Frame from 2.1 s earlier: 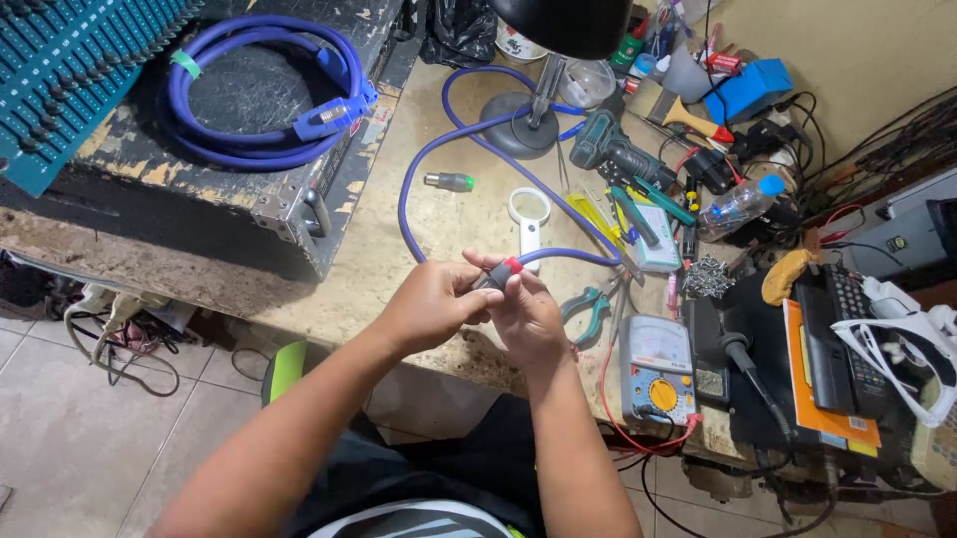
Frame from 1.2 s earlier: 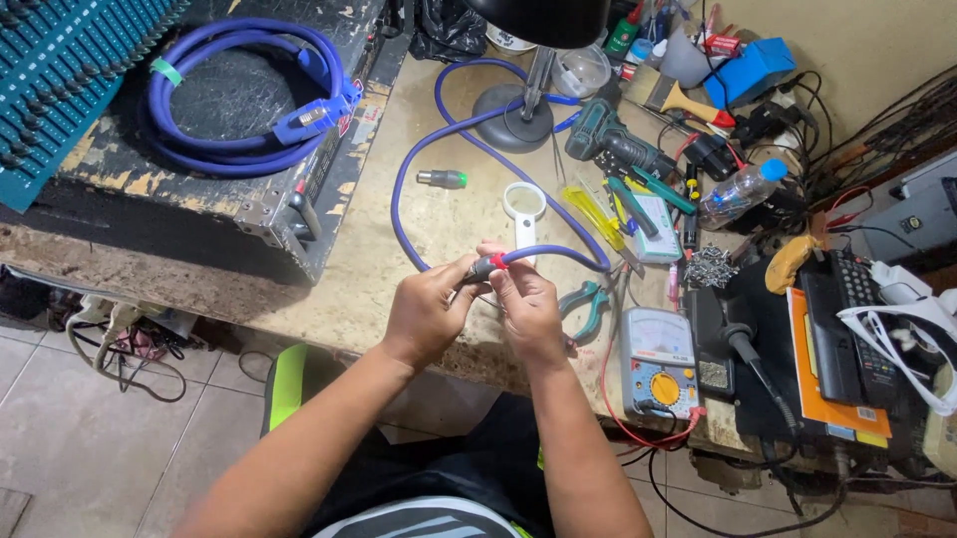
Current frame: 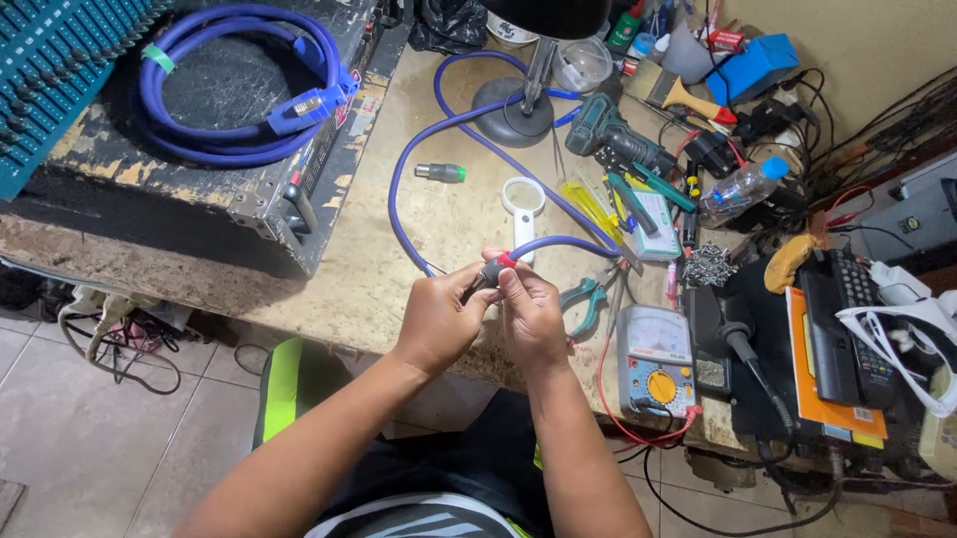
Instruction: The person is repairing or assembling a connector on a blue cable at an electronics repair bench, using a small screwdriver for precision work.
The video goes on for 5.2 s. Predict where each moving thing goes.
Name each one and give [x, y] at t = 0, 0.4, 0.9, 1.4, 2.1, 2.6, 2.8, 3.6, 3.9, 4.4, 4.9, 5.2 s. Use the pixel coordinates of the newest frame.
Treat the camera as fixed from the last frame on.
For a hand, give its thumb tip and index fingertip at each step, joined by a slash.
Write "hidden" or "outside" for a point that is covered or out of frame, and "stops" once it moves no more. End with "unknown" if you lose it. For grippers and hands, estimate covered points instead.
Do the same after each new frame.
blue cable with red-ringed connector: [544, 242] [517, 213] [419, 136] [403, 167] [403, 167] [396, 173] [408, 155] [420, 146] stops
grey connector with metal tip: [438, 172] [438, 172] [438, 172] [438, 172] [440, 169] [514, 161] [530, 164] [491, 184] [491, 176] [494, 172] [492, 168] [499, 173]
connector boot with green ring: [456, 173] [456, 173] [456, 173] [456, 173] [489, 178] [515, 181] [527, 183] [489, 204] [496, 197] [506, 185] stops
left hand: [497, 291]/[500, 267] [478, 256]/[473, 231] [414, 191]/[432, 161] [419, 270]/[417, 250] [414, 270]/[415, 254] [426, 228]/[433, 217] [473, 174]/[476, 148] [494, 158]/[510, 161] [499, 166]/[511, 159] [493, 160]/[499, 148] [489, 151]/[503, 142] [493, 152]/[506, 146]
right hand: [502, 269]/[487, 256] [483, 252]/[480, 243] [673, 158]/[676, 148] [666, 198]/[661, 190] [448, 184]/[453, 157] [512, 171]/[514, 164] [541, 171]/[519, 172] [501, 194]/[481, 202] [497, 192]/[485, 200] [487, 189]/[512, 165] [537, 171]/[507, 185] [526, 174]/[507, 183]

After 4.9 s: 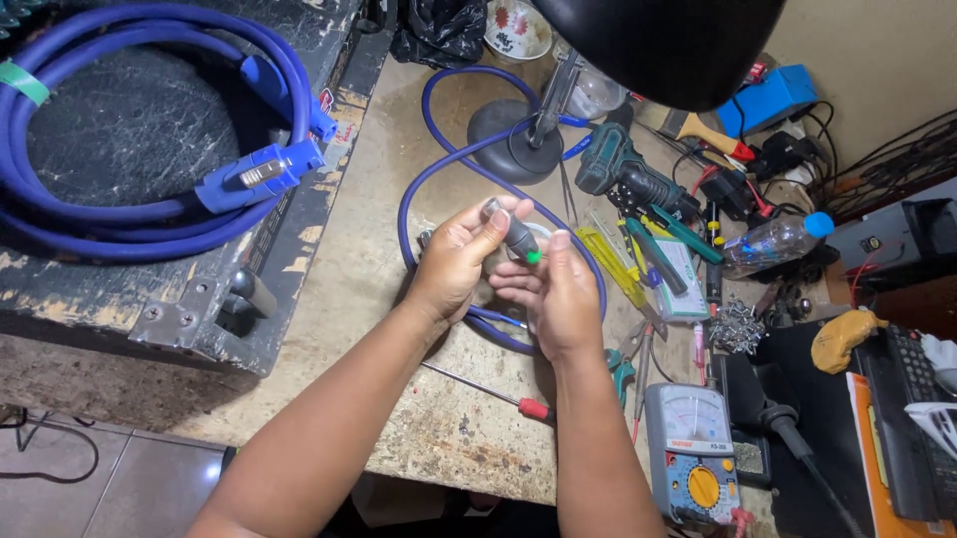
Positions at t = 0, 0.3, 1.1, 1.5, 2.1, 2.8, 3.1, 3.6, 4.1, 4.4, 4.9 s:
connector boot with green ring: [529, 253] [535, 257] [535, 254] [535, 254] [537, 255] [536, 252] [531, 253] [533, 254] [529, 255] [533, 252] [559, 264]
left hand: [512, 212]/[525, 197] [516, 213]/[528, 201] [511, 212]/[520, 200] [509, 211]/[517, 200] [511, 212]/[519, 201] [503, 209]/[515, 200] [500, 211]/[511, 200] [499, 209]/[511, 200] [489, 208]/[503, 201] [491, 209]/[501, 201] [490, 210]/[492, 211]
right hand: [567, 234]/[524, 244] [550, 235]/[522, 241] [514, 262]/[536, 232] [517, 256]/[534, 225] [556, 238]/[541, 226] [516, 254]/[532, 227] [511, 255]/[521, 234] [509, 257]/[532, 228] [508, 261]/[525, 234] [514, 254]/[529, 233] [543, 265]/[563, 237]

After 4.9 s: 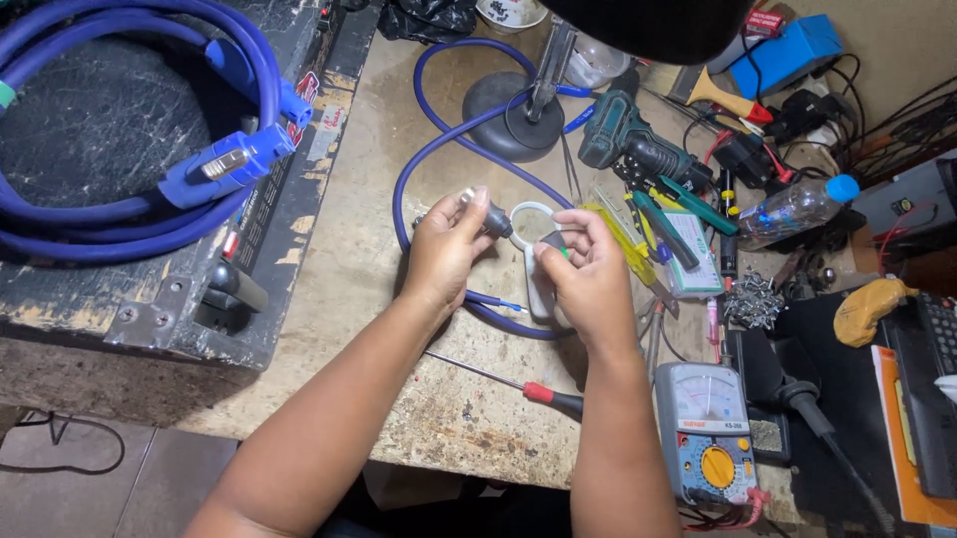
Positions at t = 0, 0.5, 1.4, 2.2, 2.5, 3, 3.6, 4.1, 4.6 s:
grey connector with metal tip: [489, 217] [505, 224] hidden [487, 287] [487, 287] [487, 287] [487, 287] [491, 267] [517, 232]
connector boot with green ring: [555, 245] [553, 253] [568, 227] [549, 221] [534, 223] [510, 244] hidden hidden hidden
left hand: [481, 192]/[486, 192] [501, 205]/[491, 196] [499, 292]/[501, 276] [515, 238]/[525, 219] [516, 239]/[524, 214] [528, 263]/[529, 226] [469, 261]/[481, 244] [481, 241]/[491, 223] [514, 250]/[516, 214]
right hand: [539, 247]/[559, 216] [521, 242]/[531, 230] [583, 215]/[574, 219] [566, 218]/[561, 219] [543, 228]/[551, 220] [535, 233]/[556, 210] [526, 232]/[542, 220] [482, 279]/[494, 248] [516, 238]/[539, 209]

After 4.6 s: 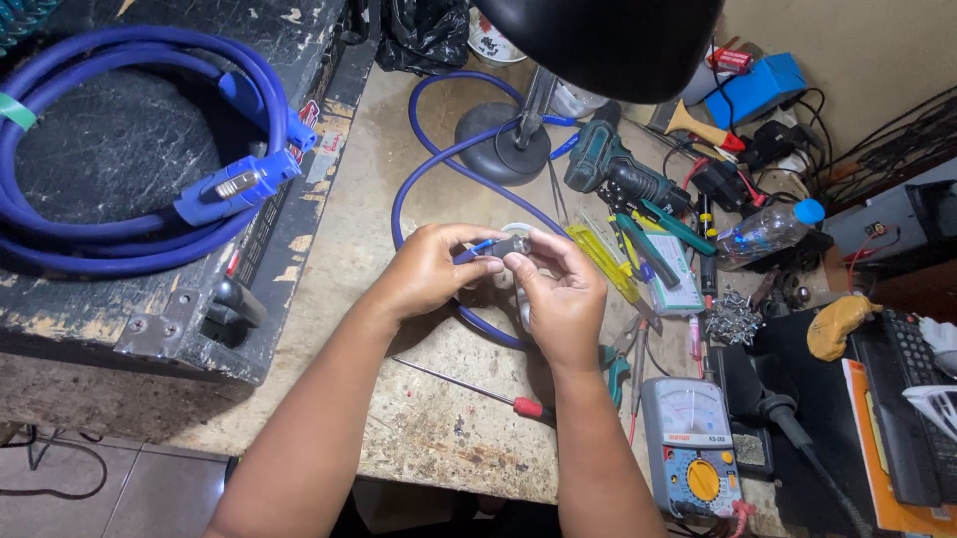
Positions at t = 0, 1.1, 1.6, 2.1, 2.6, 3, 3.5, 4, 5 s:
grey connector with metal tip: [510, 248] [506, 247] [515, 262] [488, 253] [472, 241] [445, 220] [437, 240] [438, 254] [439, 263]
red and black screwdriver: [526, 407] [526, 407] [526, 407] [526, 407] [526, 407] [501, 397] [569, 329] [570, 311] [570, 312]
left hand: [507, 267]/[509, 233] [511, 266]/[513, 230] [503, 266]/[504, 237] [485, 236]/[482, 221] [472, 215]/[470, 209] [448, 192]/[461, 204] [463, 212]/[480, 224] [472, 226]/[479, 244] [465, 245]/[459, 261]
right hand: [509, 255]/[531, 228] [521, 255]/[522, 243] [526, 253]/[545, 237] [493, 279]/[501, 263] [493, 277]/[494, 267] [492, 410]/[508, 398] [570, 346]/[556, 321] [573, 329]/[566, 308] [574, 315]/[563, 313]

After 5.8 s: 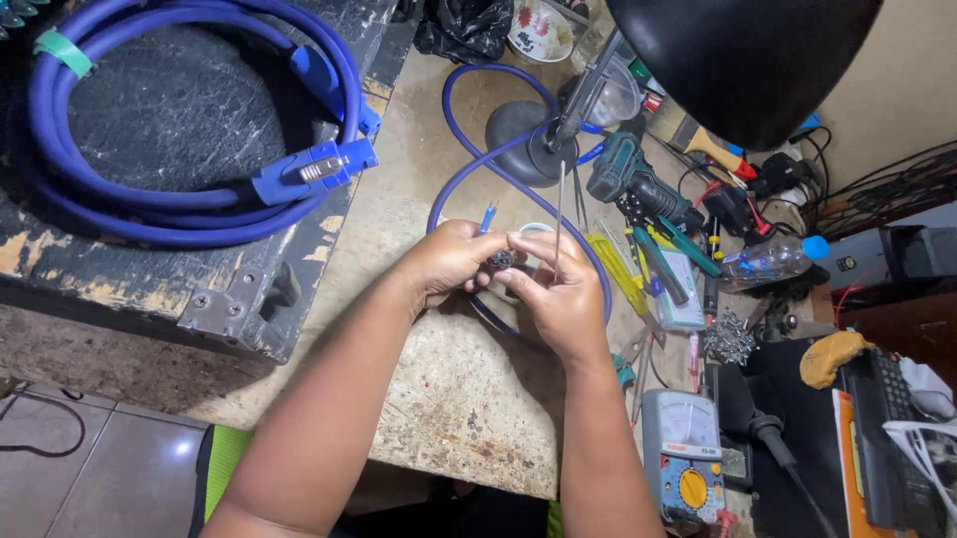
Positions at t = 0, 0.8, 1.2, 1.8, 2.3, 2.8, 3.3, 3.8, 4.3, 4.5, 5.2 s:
blue cable with red-ringed connector: [444, 194] [462, 192] [454, 187] [446, 182] [462, 186] [474, 184] [466, 188] [473, 183] [468, 187] stops
grey connector with metal tip: [499, 260] [557, 250] [564, 252] [572, 247] [573, 250] [573, 248] [568, 252] [569, 253] [564, 253] [563, 254] [553, 250]
red and black screwdriver: [556, 262] [619, 255] [622, 262] [624, 268] [627, 266] [627, 268] [620, 270] [628, 269] [619, 269] [623, 268] [605, 264]
left hand: [523, 235]/[512, 255] [532, 255]/[538, 249] [537, 263]/[539, 244] [537, 249]/[543, 248] [530, 233]/[540, 231] [555, 251]/[555, 243] [545, 257]/[544, 247] [542, 250]/[544, 243] [541, 258]/[541, 249] [542, 253]/[542, 249] [530, 248]/[529, 249]
right hand: [498, 274]/[512, 237] [565, 259]/[573, 240] [580, 254]/[582, 240] [593, 247]/[589, 237] [594, 249]/[587, 238] [587, 251]/[589, 237] [581, 254]/[586, 237] [578, 257]/[590, 245] [580, 253]/[583, 241] [579, 253]/[586, 241] [569, 250]/[574, 241]

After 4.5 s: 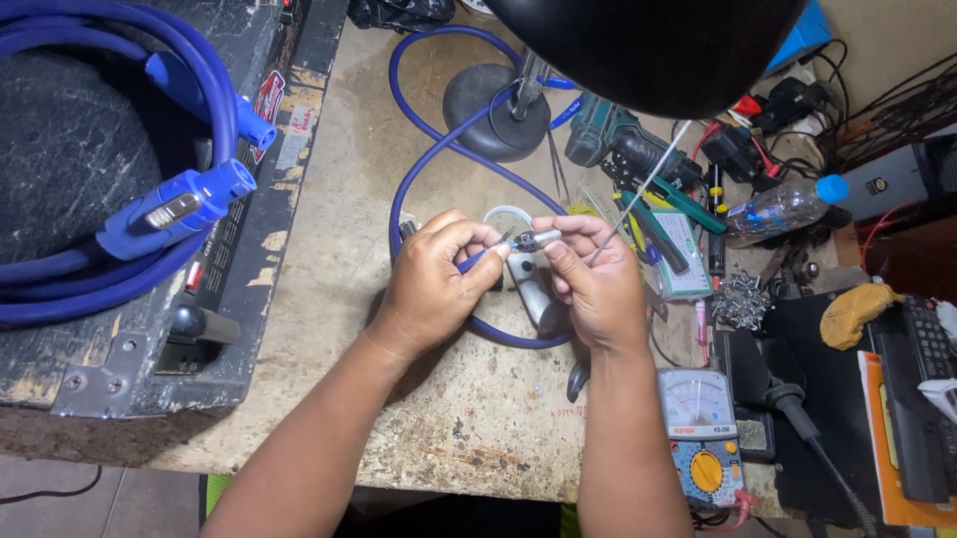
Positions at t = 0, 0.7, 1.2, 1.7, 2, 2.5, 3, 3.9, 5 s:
blue cable with red-ringed connector: [402, 188] [398, 187] [396, 190] [322, 233] [339, 240] [351, 249] [354, 246] [345, 233] [354, 232]
grey connector with metal tip: [532, 241] [520, 238] [495, 248] [447, 312] [445, 316] [440, 322] [441, 320] hidden hidden
red and black screwdriver: [600, 248] [578, 247] [554, 264] [543, 327] [537, 368] [529, 437] [532, 434] [541, 424] [561, 433]
left hand: [500, 248]/[500, 243] [486, 244]/[487, 244] [480, 230]/[483, 228] [434, 314]/[420, 315] [439, 322]/[435, 320] [443, 321]/[441, 312] [444, 322]/[442, 313] [435, 313]/[431, 311] [431, 310]/[436, 319]
right hand: [549, 238]/[557, 222] [537, 235]/[543, 224] [502, 262]/[506, 239] [432, 336]/[436, 303] [545, 389]/[536, 339] [534, 454]/[521, 423] [537, 454]/[524, 423] [543, 441]/[540, 424] [554, 439]/[562, 430]

